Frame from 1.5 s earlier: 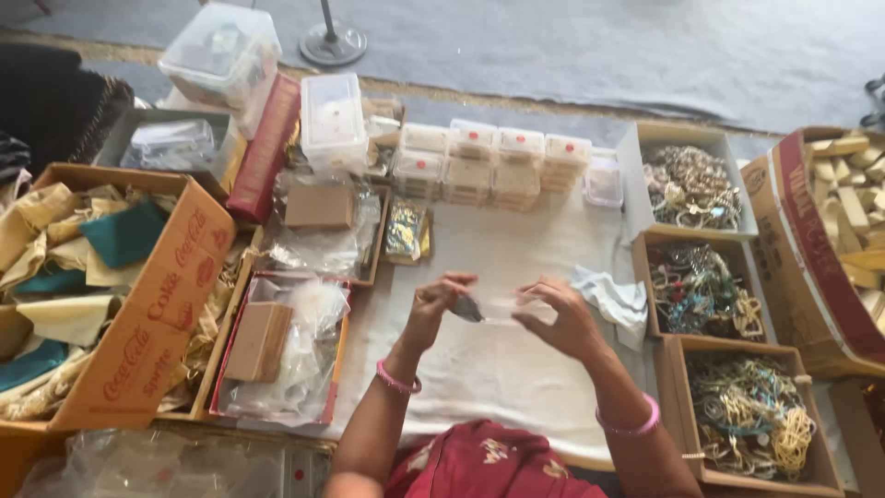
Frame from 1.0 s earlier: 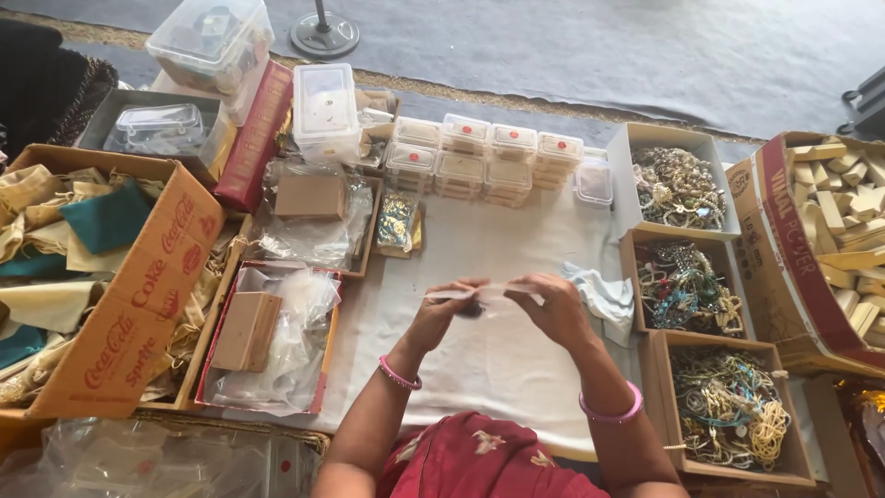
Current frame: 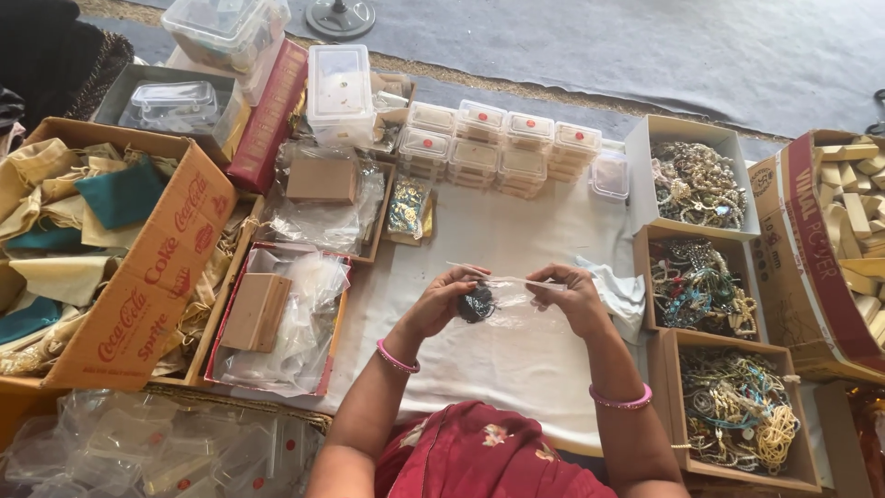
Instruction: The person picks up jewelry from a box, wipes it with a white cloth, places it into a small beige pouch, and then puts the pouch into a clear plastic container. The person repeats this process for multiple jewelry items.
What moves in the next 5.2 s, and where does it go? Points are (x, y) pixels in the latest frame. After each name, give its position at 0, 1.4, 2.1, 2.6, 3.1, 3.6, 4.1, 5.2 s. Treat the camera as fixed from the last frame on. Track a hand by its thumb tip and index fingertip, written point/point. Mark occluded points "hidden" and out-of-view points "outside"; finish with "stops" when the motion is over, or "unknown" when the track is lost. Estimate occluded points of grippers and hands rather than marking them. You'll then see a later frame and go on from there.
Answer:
dark jewelry in small clear plastic bag: (487, 300) (495, 305) (465, 305) (489, 311) (484, 303) (514, 313) (510, 323) (503, 325)
small beige drawstring pouch: hidden hidden hidden hidden hidden (52, 227) (336, 199) (470, 274)
left hand: (471, 283)/(486, 272) (496, 301)/(496, 286) (473, 296)/(471, 289) (486, 303)/(485, 291) (401, 269)/(390, 249) (98, 247)/(98, 229) (305, 192)/(314, 184) (469, 280)/(461, 259)
right hand: (531, 288)/(529, 281) (506, 286)/(500, 279) (473, 330)/(470, 293) (501, 301)/(494, 292) (493, 301)/(486, 284) (527, 307)/(520, 295) (521, 317)/(513, 306) (518, 322)/(510, 309)

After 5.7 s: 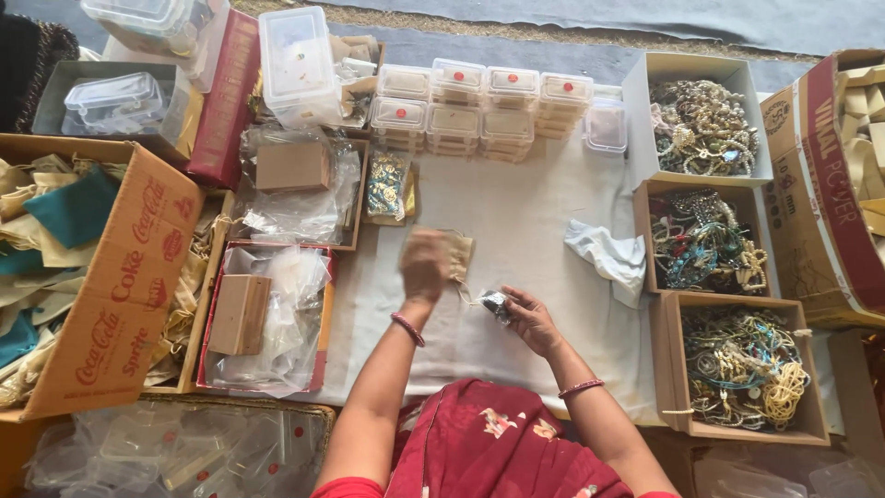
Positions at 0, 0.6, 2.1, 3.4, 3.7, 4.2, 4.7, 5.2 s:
dark jewelry in small clear plastic bag: (496, 304) (489, 287) (468, 290) (478, 290) (474, 288) hidden hidden hidden
small beige drawstring pouch: (440, 255) (435, 243) (431, 264) (486, 258) (485, 257) (481, 254) stops
left hand: (440, 250)/(438, 235) (466, 270)/(455, 256) (464, 268)/(458, 268) (465, 292)/(460, 272) (460, 285)/(460, 279) (461, 288)/(460, 278) (461, 292)/(462, 275) (463, 289)/(461, 268)
right hand: (510, 301)/(503, 286) (502, 286)/(500, 271) (472, 293)/(472, 281) (492, 289)/(500, 285) (475, 298)/(491, 270) (489, 278)/(487, 266) (481, 267)/(477, 249) (489, 270)/(482, 258)

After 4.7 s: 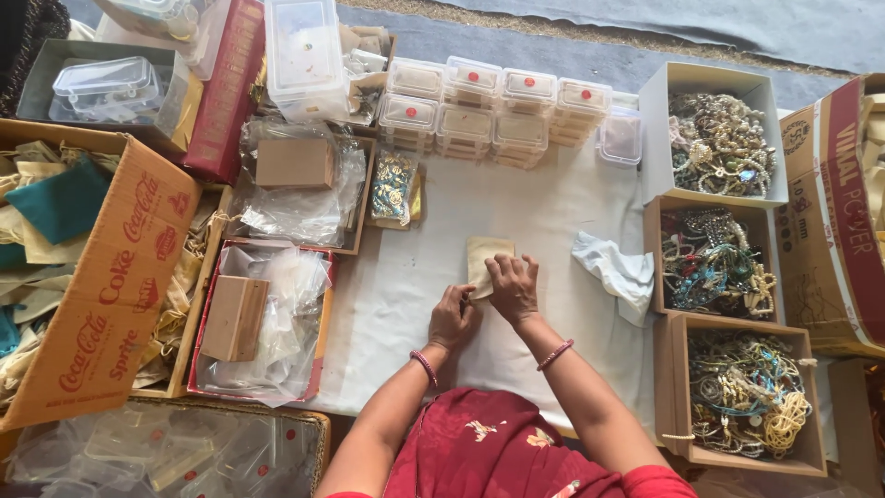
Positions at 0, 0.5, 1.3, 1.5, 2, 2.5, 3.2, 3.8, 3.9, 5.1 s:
small beige drawstring pouch: (488, 266) (489, 266) (486, 293) (483, 285) (488, 303) (488, 295) (488, 295) (489, 299) (490, 299) (484, 316)
left hand: (469, 305)/(472, 287) (472, 303)/(471, 281) (480, 289)/(470, 282) (476, 308)/(477, 296) (457, 324)/(459, 301) (487, 314)/(488, 303) (486, 319)/(483, 314) (475, 335)/(485, 321) (476, 334)/(485, 322) (483, 314)/(478, 305)
right hand: (492, 280)/(489, 262) (499, 282)/(493, 270) (494, 302)/(499, 292) (510, 299)/(511, 300) (525, 320)/(522, 314) (492, 344)/(488, 329) (498, 336)/(488, 330) (497, 338)/(489, 326) (500, 336)/(491, 325) (482, 328)/(484, 303)

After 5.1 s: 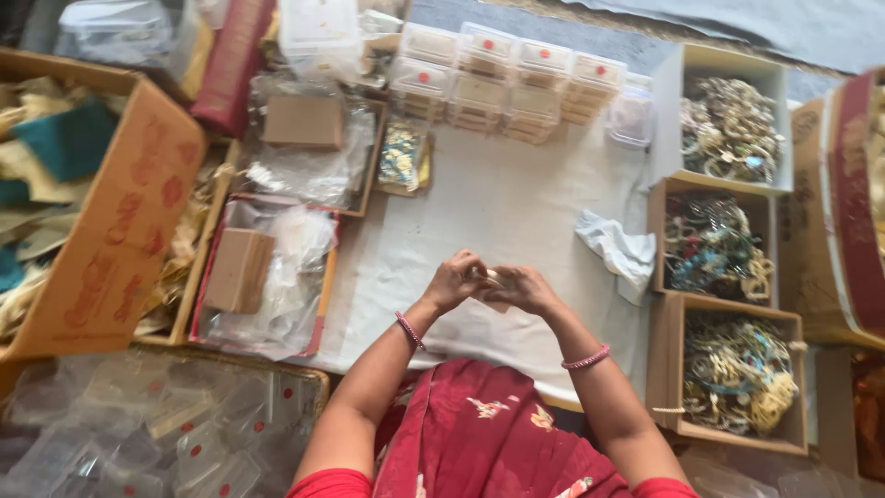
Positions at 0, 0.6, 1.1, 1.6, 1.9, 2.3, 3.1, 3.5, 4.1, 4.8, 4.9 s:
small beige drawstring pouch: (489, 286) (488, 268) (493, 274) (478, 275) (501, 253) (511, 254) (490, 272) (489, 280) (488, 274) hidden hidden
clear plastic container with red sticker: hidden hidden (299, 367) (397, 298) (466, 274) (480, 278) (488, 280) (492, 275) (491, 269) (490, 280) (488, 278)
left hand: (489, 284)/(484, 275) (291, 326)/(286, 326) (302, 368)/(275, 362) (382, 297)/(386, 277) (457, 259)/(460, 259) (484, 294)/(469, 250) (467, 308)/(474, 251) (475, 312)/(472, 275) (483, 300)/(479, 289) (470, 303)/(478, 283) (466, 300)/(477, 282)
right hand: (487, 298)/(489, 274) (493, 259)/(485, 261) (501, 262)/(492, 266) (499, 290)/(490, 277) (500, 284)/(505, 264) (512, 277)/(520, 269) (507, 277)/(514, 258) (499, 300)/(490, 291) (491, 301)/(491, 292) (491, 310)/(490, 285) (496, 307)/(491, 285)

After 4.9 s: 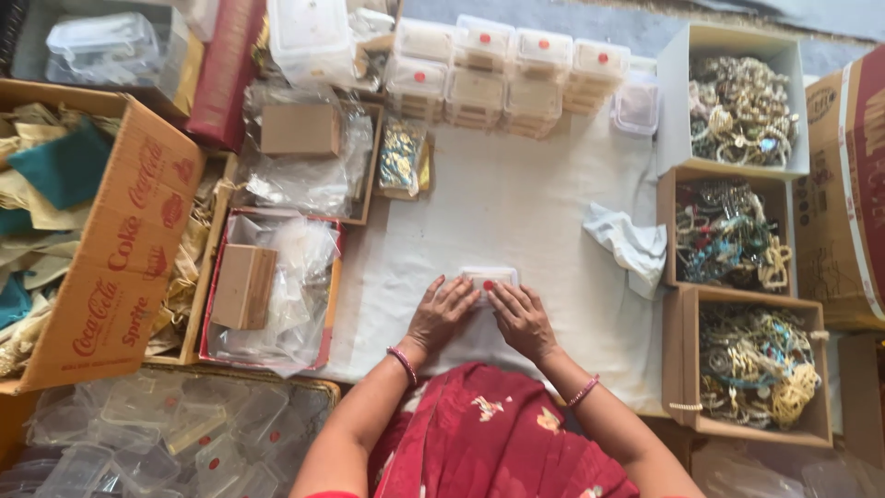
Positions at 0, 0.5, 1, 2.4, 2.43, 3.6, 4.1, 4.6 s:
clear plastic container with red sticker: (488, 285) (487, 272) (490, 261) (474, 162) (474, 162) (575, 130) stops
left hand: (467, 308)/(476, 290) (471, 286)/(476, 260) (472, 269)/(475, 249) (450, 263)/(446, 253) stops
right hand: (498, 313)/(491, 292) (503, 286)/(496, 260) (501, 273)/(499, 251) (480, 188)/(470, 166) (480, 189)/(470, 167) (575, 141)/(565, 128) (564, 143)/(564, 127) (552, 145)/(561, 132)

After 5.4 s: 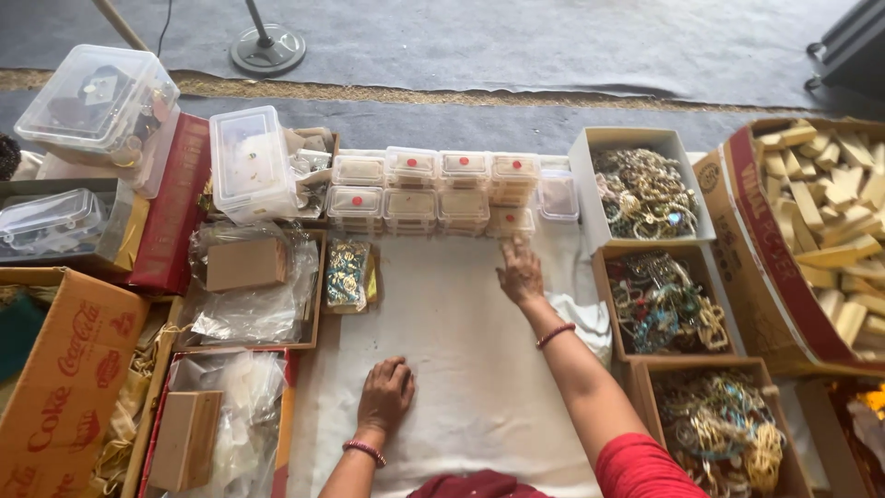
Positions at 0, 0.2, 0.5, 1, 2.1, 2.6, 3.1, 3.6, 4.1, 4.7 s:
white wiping cloth: (585, 322) (585, 322) (585, 322) (585, 322) (585, 322) (585, 322) (563, 314) (482, 370) (424, 363) (513, 323)
pale beaded necklace: hidden hidden hidden (687, 419) (777, 400) (441, 396) (453, 393) (449, 394) (515, 371) (484, 388)
left hand: (411, 377)/(406, 371) (413, 371)/(409, 365) (414, 380)/(412, 371) (412, 380)/(411, 369) (486, 390)/(481, 367) (394, 351)/(386, 347) (429, 405)/(421, 384) (403, 382)/(401, 378) (459, 423)/(456, 391) (456, 395)/(447, 383)
right hand: (496, 271)/(502, 243) (488, 340)/(489, 317) (544, 381)/(546, 377) (677, 409)/(679, 409) (797, 391)/(793, 383) (570, 352)/(576, 326) (572, 338)/(561, 320) (512, 386)/(499, 373) (455, 373)/(442, 365) (532, 339)/(522, 334)

